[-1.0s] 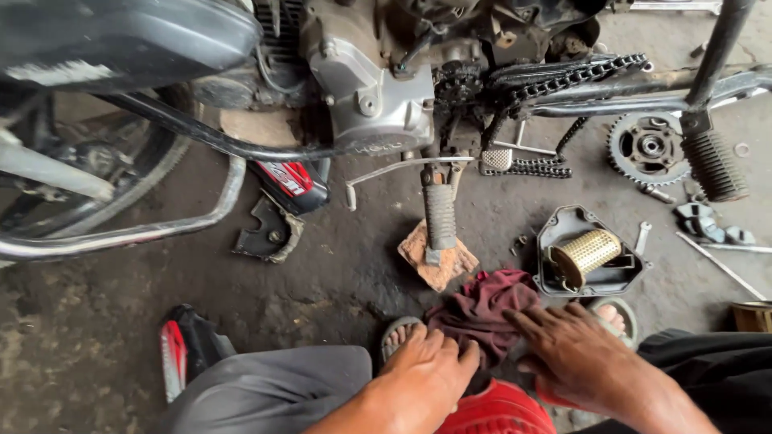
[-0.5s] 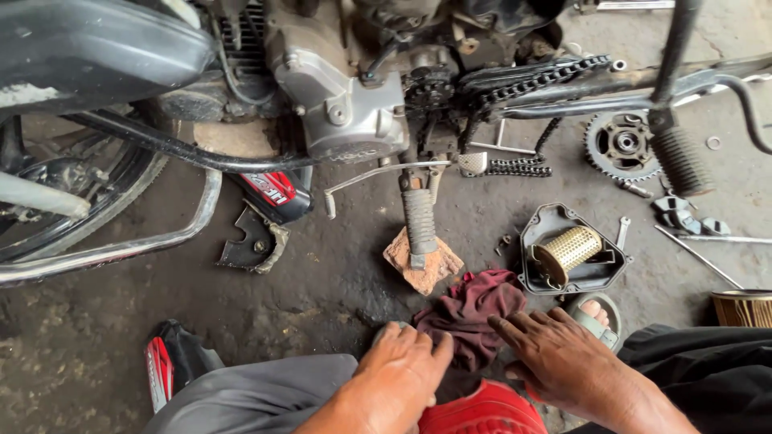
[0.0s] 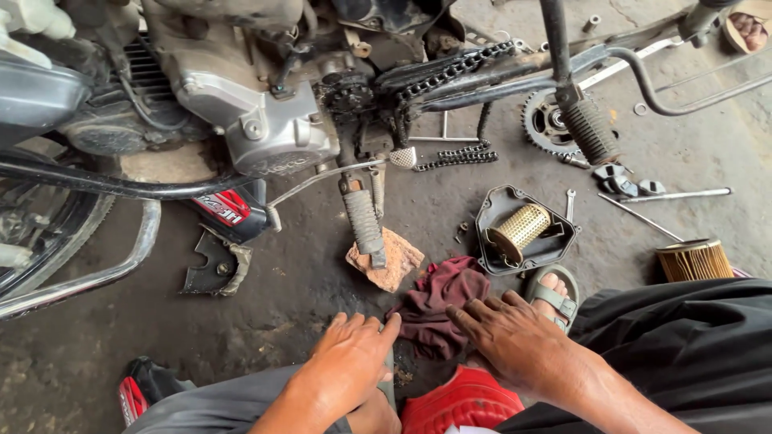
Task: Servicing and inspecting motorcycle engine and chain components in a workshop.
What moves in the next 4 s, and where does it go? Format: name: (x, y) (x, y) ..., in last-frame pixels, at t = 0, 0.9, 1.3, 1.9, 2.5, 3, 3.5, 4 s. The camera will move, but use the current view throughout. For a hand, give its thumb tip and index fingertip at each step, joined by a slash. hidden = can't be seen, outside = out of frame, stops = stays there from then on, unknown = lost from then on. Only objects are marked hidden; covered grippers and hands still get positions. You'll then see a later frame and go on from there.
round steel bowl: hidden (458, 240) (458, 240) (458, 240) (454, 230) (448, 229) (446, 248) (432, 292)
left hand: (387, 374)/(393, 316) (391, 356)/(394, 301) (399, 340)/(395, 288) (381, 351)/(375, 298) (375, 360)/(376, 297) (382, 361)/(376, 307) (377, 359)/(372, 312) (373, 347)/(360, 311)
right hand: (472, 357)/(450, 307) (461, 346)/(452, 297) (473, 343)/(457, 298) (467, 352)/(456, 313) (462, 250)/(457, 257) (445, 254)/(441, 255) (465, 263)/(458, 276) (438, 316)/(440, 305)

